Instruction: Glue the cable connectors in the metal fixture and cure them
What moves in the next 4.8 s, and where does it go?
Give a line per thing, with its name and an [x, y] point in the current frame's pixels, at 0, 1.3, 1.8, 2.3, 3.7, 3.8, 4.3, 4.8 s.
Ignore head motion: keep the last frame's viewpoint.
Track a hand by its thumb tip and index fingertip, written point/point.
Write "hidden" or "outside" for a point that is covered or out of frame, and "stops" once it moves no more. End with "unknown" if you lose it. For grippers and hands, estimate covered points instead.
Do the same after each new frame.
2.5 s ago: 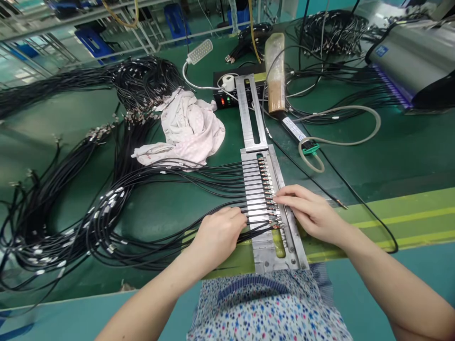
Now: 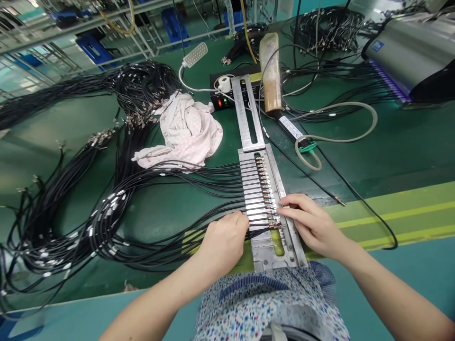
bundle of black cables with connectors: [201, 204] [200, 206] [197, 213] [196, 217] [201, 209] [201, 208] [199, 216] [199, 214]
left hand: [240, 224]/[243, 231] [234, 235]/[251, 226] [247, 234]/[247, 233] [243, 246]/[246, 245] [243, 241]/[254, 234] [239, 242]/[253, 232] [244, 247]/[250, 240] [237, 247]/[246, 247]
right hand: [296, 216]/[277, 212] [279, 236]/[267, 229] [291, 220]/[271, 222] [302, 239]/[290, 250] [284, 237]/[269, 230] [281, 241]/[271, 234] [301, 231]/[279, 223] [307, 230]/[287, 222]

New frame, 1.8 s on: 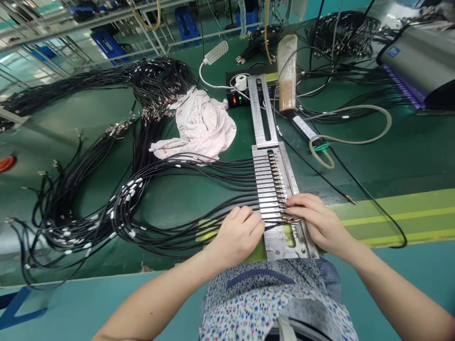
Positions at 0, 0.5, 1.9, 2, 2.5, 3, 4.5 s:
left hand: [261, 225]/[260, 225] [258, 236]/[259, 236] [257, 232]/[267, 226] [253, 233]/[266, 224] [258, 237]/[263, 232] [251, 237]/[259, 238] [254, 242]/[267, 231]
right hand: [304, 214]/[285, 215] [316, 232]/[304, 241] [297, 230]/[282, 224] [294, 234]/[283, 227] [314, 225]/[292, 216] [319, 225]/[301, 215] [294, 234]/[283, 232]

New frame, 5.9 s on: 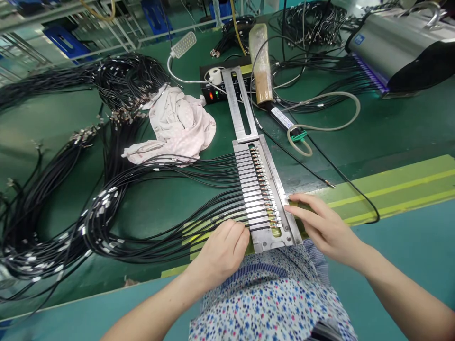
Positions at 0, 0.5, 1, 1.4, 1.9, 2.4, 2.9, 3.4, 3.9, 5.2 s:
black glue syringe with white label: [282, 118] [282, 118] [282, 118] [282, 118] [282, 118] [282, 118] [282, 118] [282, 118] [282, 118] [287, 126]
bundle of black cables with connectors: [198, 203] [199, 202] [198, 202] [197, 203] [196, 203] [198, 204] [197, 203] [209, 200] stops
plastic-wrapped brown tube holder: [261, 64] [261, 64] [261, 64] [261, 64] [261, 64] [261, 64] [261, 64] [261, 64] [264, 56] [266, 77]
left hand: [245, 238]/[248, 237] [247, 243]/[251, 237] [247, 242]/[250, 240] [248, 241]/[250, 239] [248, 241]/[254, 234] [240, 243]/[255, 231] [245, 243]/[256, 235] [246, 141]/[250, 142] [262, 89]/[279, 83] [271, 88]/[284, 77]
right hand: [306, 219]/[285, 209] [309, 225]/[278, 222] [307, 223]/[277, 221] [307, 226]/[280, 224] [286, 230]/[281, 229] [284, 235]/[266, 230] [283, 233]/[266, 231] [324, 189]/[307, 188] [315, 187]/[298, 187] [289, 130]/[296, 134]

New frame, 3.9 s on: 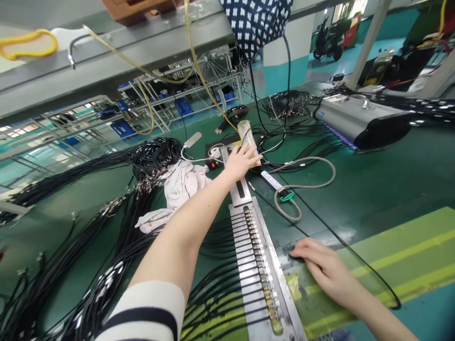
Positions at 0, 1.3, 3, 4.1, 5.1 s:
black glue syringe with white label: [271, 180] [275, 186] [267, 212] [308, 186] [289, 208]
plastic-wrapped brown tube holder: [247, 139] [252, 150] [246, 146] stops
left hand: [249, 161]/[261, 155] [256, 158]/[265, 151] [265, 223]/[271, 249] [237, 233]/[242, 230] [245, 234]/[243, 220]
right hand: [309, 257]/[291, 257] [276, 193]/[283, 194] [391, 319]/[370, 276] [268, 192]/[269, 183] [259, 208]/[259, 203]

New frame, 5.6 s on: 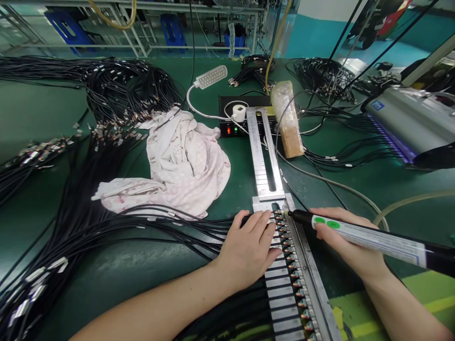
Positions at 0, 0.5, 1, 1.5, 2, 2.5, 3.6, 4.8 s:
black glue syringe with white label: [373, 240] [375, 241] [375, 240] [376, 240] [375, 240] [384, 244] [379, 245] [379, 245]
right hand: [314, 221]/[310, 212] [315, 224]/[311, 214] [315, 223]/[310, 213] [315, 224]/[311, 214] [315, 224]/[310, 215] [324, 226]/[320, 215] [319, 226]/[314, 218] [318, 227]/[315, 217]

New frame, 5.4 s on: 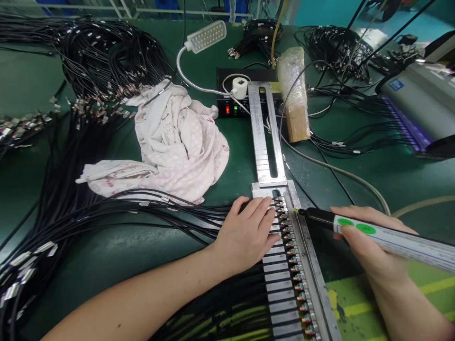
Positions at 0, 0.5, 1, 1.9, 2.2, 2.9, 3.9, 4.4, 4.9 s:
black glue syringe with white label: [402, 244] [401, 250] [395, 247] [403, 250] [415, 258] [404, 251] [405, 252] [422, 262] [410, 257]
right hand: [338, 223]/[334, 210] [325, 223]/[321, 214] [322, 223]/[319, 213] [329, 225]/[325, 215] [334, 229]/[331, 219] [326, 228]/[323, 220] [329, 230]/[325, 221] [335, 235]/[332, 229] [329, 233]/[327, 227]

